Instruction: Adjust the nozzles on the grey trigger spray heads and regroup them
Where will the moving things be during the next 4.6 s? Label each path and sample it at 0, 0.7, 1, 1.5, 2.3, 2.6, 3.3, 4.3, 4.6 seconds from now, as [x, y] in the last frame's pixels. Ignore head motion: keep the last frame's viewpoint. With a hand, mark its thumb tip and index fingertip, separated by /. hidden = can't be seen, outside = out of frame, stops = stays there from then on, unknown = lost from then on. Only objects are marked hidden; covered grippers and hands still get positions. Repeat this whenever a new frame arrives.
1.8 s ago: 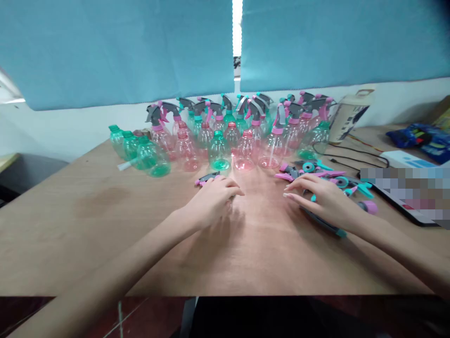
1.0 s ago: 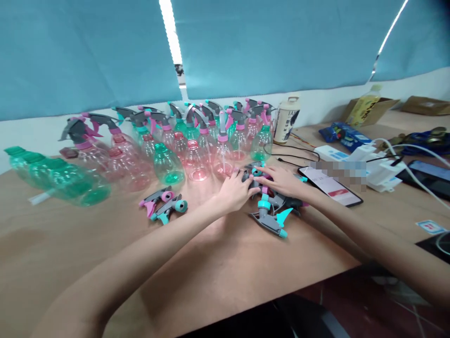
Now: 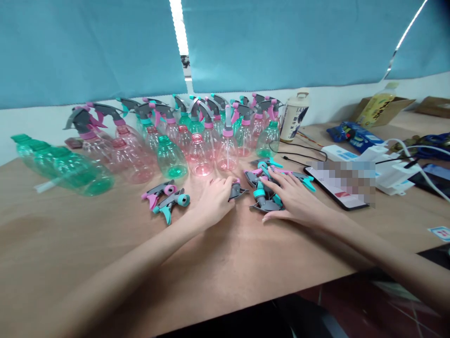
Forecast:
grey and pink spray head: [236, 191] [225, 188] [223, 190] [223, 190] [226, 192] [222, 199] [218, 197] [201, 200] [204, 200]
grey and teal spray head: [266, 202] [266, 201] [265, 204] [261, 201] [258, 202] [253, 200] [253, 190] [256, 192] [256, 192]
grey and pink spray head: hidden [301, 205] [301, 205] [301, 205] [286, 211] hidden hidden [280, 202] [280, 202]
grey and pink spray head: hidden hidden [292, 191] [279, 189] [281, 194] [297, 192] stops
grey and teal spray head: [267, 165] [268, 167] [270, 169] [272, 173] [282, 177] stops
left hand: [230, 199]/[237, 186] [266, 220]/[260, 181] [274, 217]/[267, 178] [271, 210]/[262, 181] [230, 203]/[230, 186] [229, 206]/[224, 201] [230, 198]/[232, 181] [219, 213]/[221, 199] [221, 215]/[225, 199]
right hand: [263, 219]/[260, 179] [256, 173]/[252, 165] [272, 171]/[264, 172] [271, 182]/[260, 177] [267, 217]/[268, 183] [249, 199]/[254, 178] [243, 196]/[245, 176] [216, 228]/[221, 204] [216, 228]/[220, 206]

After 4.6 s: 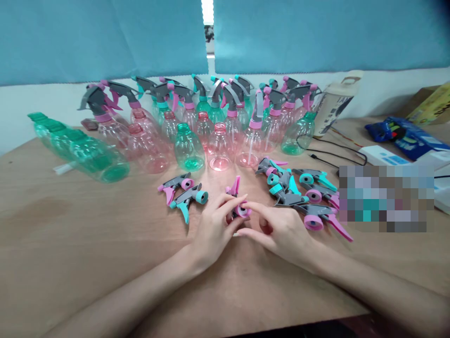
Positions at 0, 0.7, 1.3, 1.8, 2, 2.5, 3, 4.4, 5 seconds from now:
grey and pink spray head: [238, 208] [239, 205] [242, 210] [246, 210] [247, 211] [233, 199] [233, 198] [236, 201] [249, 211]
left hand: [242, 216]/[249, 200] [239, 215]/[246, 201] [248, 222]/[253, 210] [247, 224]/[254, 211] [247, 223]/[254, 210] [236, 210]/[241, 197] [234, 208]/[238, 195] [237, 209]/[240, 195] [248, 221]/[256, 208]
right hand: [241, 234]/[243, 208] [242, 225]/[240, 208] [249, 222]/[248, 216] [255, 212]/[254, 219] [257, 211]/[256, 220] [260, 207]/[261, 217] [251, 221]/[262, 226] [254, 219]/[259, 221] [257, 210]/[285, 230]

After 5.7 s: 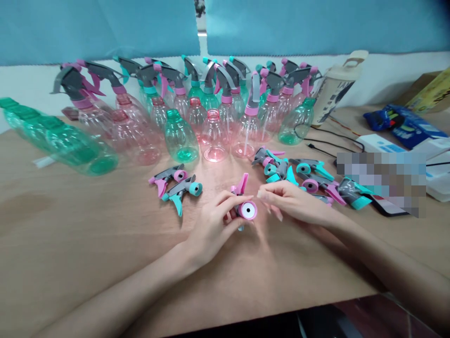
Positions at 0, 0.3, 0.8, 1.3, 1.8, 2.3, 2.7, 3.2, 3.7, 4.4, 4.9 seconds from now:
grey and pink spray head: [244, 207] [243, 207] [242, 207] [239, 204] [239, 204] [238, 202] [238, 201] [239, 203] [225, 191] [138, 213] [155, 219]
left hand: [245, 219]/[253, 202] [245, 218]/[253, 201] [244, 217]/[252, 201] [244, 213]/[251, 200] [245, 213]/[253, 202] [244, 211]/[251, 200] [244, 210]/[249, 197] [243, 210]/[250, 193] [234, 204]/[221, 172] [138, 228]/[127, 207] [150, 248]/[152, 223]
right hand: [254, 199]/[274, 214] [256, 206]/[256, 207] [258, 211]/[250, 210] [252, 209]/[245, 205] [249, 209]/[244, 204] [248, 209]/[244, 204] [249, 208]/[247, 204] [250, 205]/[247, 201] [252, 219]/[252, 196] [241, 237]/[246, 225] [254, 236]/[251, 228]

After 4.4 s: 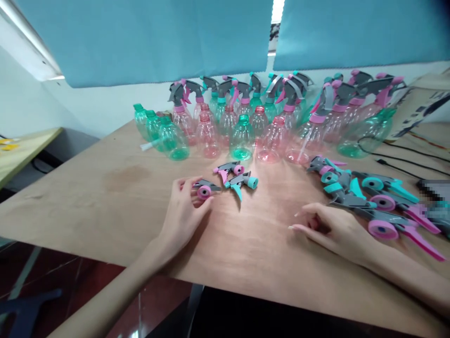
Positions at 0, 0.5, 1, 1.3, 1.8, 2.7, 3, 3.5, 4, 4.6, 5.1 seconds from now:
grey and pink spray head: [202, 190] [221, 195] [214, 185] stops
grey and pink spray head: [320, 164] [320, 164] [320, 164] [320, 166] [320, 169] [290, 184] [283, 192] [279, 202] [276, 202] [279, 206] [283, 209]
grey and teal spray head: hidden hidden hidden hidden hidden [346, 183] [350, 182] [354, 178] stops
grey and pink spray head: [394, 226] [394, 226] [374, 216] [369, 214] [359, 211] [417, 227] stops
left hand: [211, 198]/[204, 180] [231, 209]/[230, 193] [305, 198]/[312, 195] [333, 169]/[350, 165] [320, 180]/[329, 176] [302, 194]/[302, 187] [296, 202]/[295, 196] [291, 211]/[289, 198] [285, 209]/[289, 198] [282, 215]/[291, 201] [290, 218]/[295, 209]
right hand: [298, 228]/[302, 219] [314, 228]/[310, 222] [354, 221]/[356, 194] [337, 218]/[335, 190] [339, 222]/[342, 198] [327, 199]/[330, 174] [326, 191]/[339, 170] [301, 207]/[296, 206] [290, 217]/[286, 197] [290, 218]/[291, 204] [292, 220]/[290, 212]

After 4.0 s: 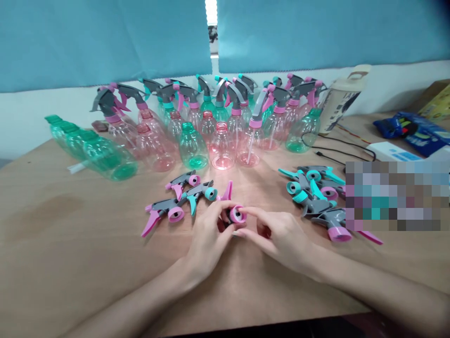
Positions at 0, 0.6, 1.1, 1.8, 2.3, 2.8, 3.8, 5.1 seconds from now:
grey and pink spray head: [233, 214] [237, 216] [241, 219] [238, 216] [239, 217] [241, 219] [246, 221] [244, 222]
left hand: [238, 223]/[240, 211] [237, 229]/[244, 213] [244, 231]/[247, 222] [243, 228]/[247, 217] [239, 228]/[246, 214] [241, 230]/[247, 217] [246, 234]/[251, 220] [246, 234]/[252, 220]
right hand: [241, 233]/[238, 210] [242, 234]/[242, 218] [242, 237]/[242, 227] [241, 236]/[250, 233] [251, 220]/[249, 220] [263, 195]/[263, 211] [250, 218]/[265, 236] [262, 229]/[253, 226]

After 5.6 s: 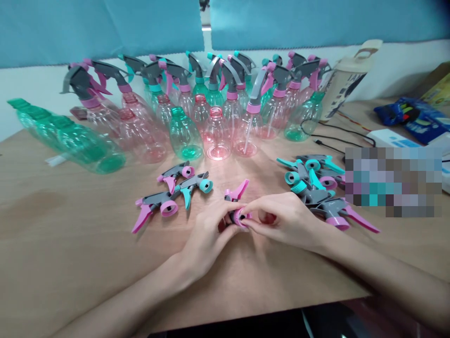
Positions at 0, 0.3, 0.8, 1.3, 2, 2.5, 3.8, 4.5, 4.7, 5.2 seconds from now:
grey and pink spray head: [238, 214] [239, 213] [239, 213] [235, 214] [233, 215] [238, 215] [159, 198] [155, 193] stops
left hand: [240, 224]/[247, 215] [240, 223]/[249, 209] [241, 223]/[249, 210] [238, 221]/[245, 207] [239, 223]/[242, 208] [240, 225]/[247, 204] [165, 213]/[165, 185] [242, 214]/[246, 204] [271, 196]/[274, 190] [306, 176]/[290, 177]
right hand: [247, 221]/[242, 216] [252, 218]/[245, 214] [249, 220]/[244, 214] [244, 221]/[238, 217] [240, 250]/[237, 228] [241, 257]/[239, 229] [257, 211]/[259, 209] [323, 214]/[321, 201] [314, 223]/[310, 188] [308, 224]/[301, 198]

